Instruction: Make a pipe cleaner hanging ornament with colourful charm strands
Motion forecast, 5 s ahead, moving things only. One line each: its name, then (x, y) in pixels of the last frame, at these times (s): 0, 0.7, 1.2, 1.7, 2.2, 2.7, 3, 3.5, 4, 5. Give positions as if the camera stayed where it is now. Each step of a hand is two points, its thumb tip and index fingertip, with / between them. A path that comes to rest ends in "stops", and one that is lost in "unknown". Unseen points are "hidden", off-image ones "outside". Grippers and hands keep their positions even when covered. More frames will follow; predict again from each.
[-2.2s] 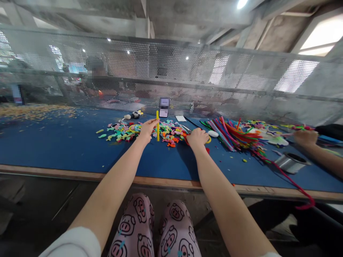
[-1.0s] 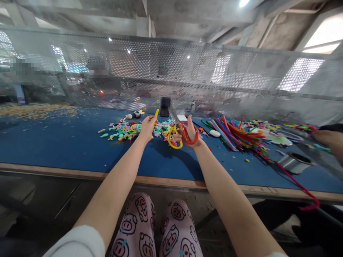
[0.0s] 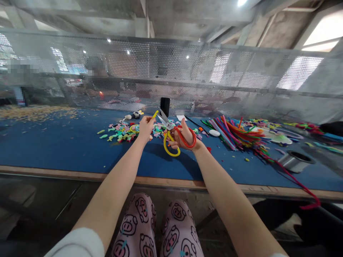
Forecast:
scissors with red and yellow handles: (175, 134) (174, 133) (171, 135) (172, 134) (205, 141) (213, 144) stops
yellow pipe cleaner: (154, 116) (156, 116) (156, 115) (152, 115) (168, 138) (174, 136) (178, 137) (178, 137) (178, 136) (171, 125)
left hand: (155, 119)/(153, 119) (157, 118)/(158, 116) (158, 117)/(158, 113) (153, 118)/(152, 115) (164, 136)/(165, 135) (168, 138)/(169, 138) (170, 140)/(172, 140) (171, 139)/(172, 140) (171, 139)/(172, 139) (164, 131)/(165, 130)
right hand: (181, 118)/(168, 132) (177, 119)/(165, 132) (167, 123)/(163, 133) (169, 122)/(164, 132) (201, 136)/(203, 136) (192, 131)/(195, 131) (168, 116)/(171, 116) (165, 115)/(169, 116) (163, 114)/(169, 117) (181, 118)/(180, 120)

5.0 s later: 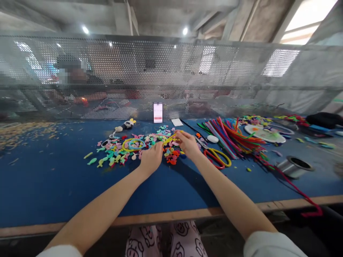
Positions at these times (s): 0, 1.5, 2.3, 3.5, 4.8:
yellow pipe cleaner: (168, 140) (155, 144) (155, 141) (159, 142) (158, 143)
left hand: (161, 148)/(161, 145) (153, 139)/(153, 140) (161, 143)/(161, 145) stops
right hand: (178, 133)/(177, 133) (163, 147)/(161, 147) (165, 146)/(165, 147) (163, 150)/(160, 148) (162, 148)/(160, 148)

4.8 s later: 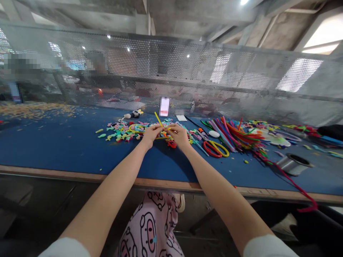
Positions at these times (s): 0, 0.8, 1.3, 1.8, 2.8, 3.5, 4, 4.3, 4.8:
right hand: (165, 130)/(164, 131) (168, 126)/(165, 129) (166, 130)/(164, 126) (166, 128)/(165, 130) (171, 126)/(174, 126) (169, 128)/(168, 128) (168, 127)/(169, 123) (168, 126)/(170, 129) (168, 127)/(169, 128)

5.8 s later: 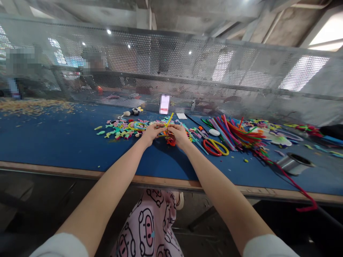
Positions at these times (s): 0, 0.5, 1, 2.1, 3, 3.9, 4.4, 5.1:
yellow pipe cleaner: (168, 125) (168, 125) (169, 125) (166, 123) (170, 125) (179, 125) (176, 126) (176, 126)
yellow pipe cleaner ring: (136, 125) (136, 125) (136, 125) (136, 125) (136, 125) (136, 125) (136, 125) (147, 118)
left hand: (168, 129)/(165, 126) (166, 129)/(165, 126) (167, 127)/(167, 129) (165, 125)/(164, 125) (162, 129)/(165, 127) (157, 130)/(163, 124) (143, 128)/(143, 128) (149, 121)/(151, 121)
right hand: (166, 127)/(167, 128) (165, 126)/(166, 130) (167, 126)/(167, 128) (168, 124)/(168, 125) (169, 125)/(169, 125) (180, 120)/(181, 122) (177, 124)/(181, 123) (176, 126)/(175, 124)

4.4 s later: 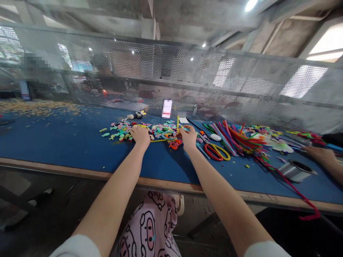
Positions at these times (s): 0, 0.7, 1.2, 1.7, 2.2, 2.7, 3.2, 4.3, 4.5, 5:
yellow pipe cleaner: (178, 130) (178, 130) (177, 132) (168, 136) (174, 128) (172, 130) (180, 132) (178, 135) (181, 128) (184, 125)
yellow pipe cleaner ring: (139, 128) (150, 122) (160, 123) (163, 126) (170, 120) (168, 121) (158, 117) (134, 126) stops
left hand: (146, 131)/(146, 131) (152, 125)/(154, 124) (161, 128)/(163, 128) (167, 131)/(169, 132) (156, 120)/(155, 113) (162, 123)/(164, 117) (159, 123)/(160, 124) (166, 140)/(167, 139) (164, 135)/(165, 135) (163, 130)/(161, 127)
right hand: (179, 129)/(183, 127) (179, 130)/(177, 128) (176, 131)/(176, 129) (169, 132)/(165, 132) (175, 128)/(172, 128) (173, 128)/(169, 129) (178, 128)/(174, 122) (177, 136)/(175, 136) (180, 128)/(179, 129) (184, 123)/(184, 126)

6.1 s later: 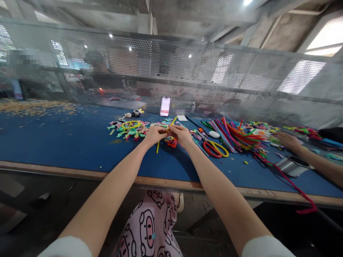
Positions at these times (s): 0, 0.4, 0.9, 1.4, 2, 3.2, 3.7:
left hand: (170, 134)/(169, 134) (169, 130)/(167, 130) (168, 128)/(168, 127) (167, 128)/(165, 128) stops

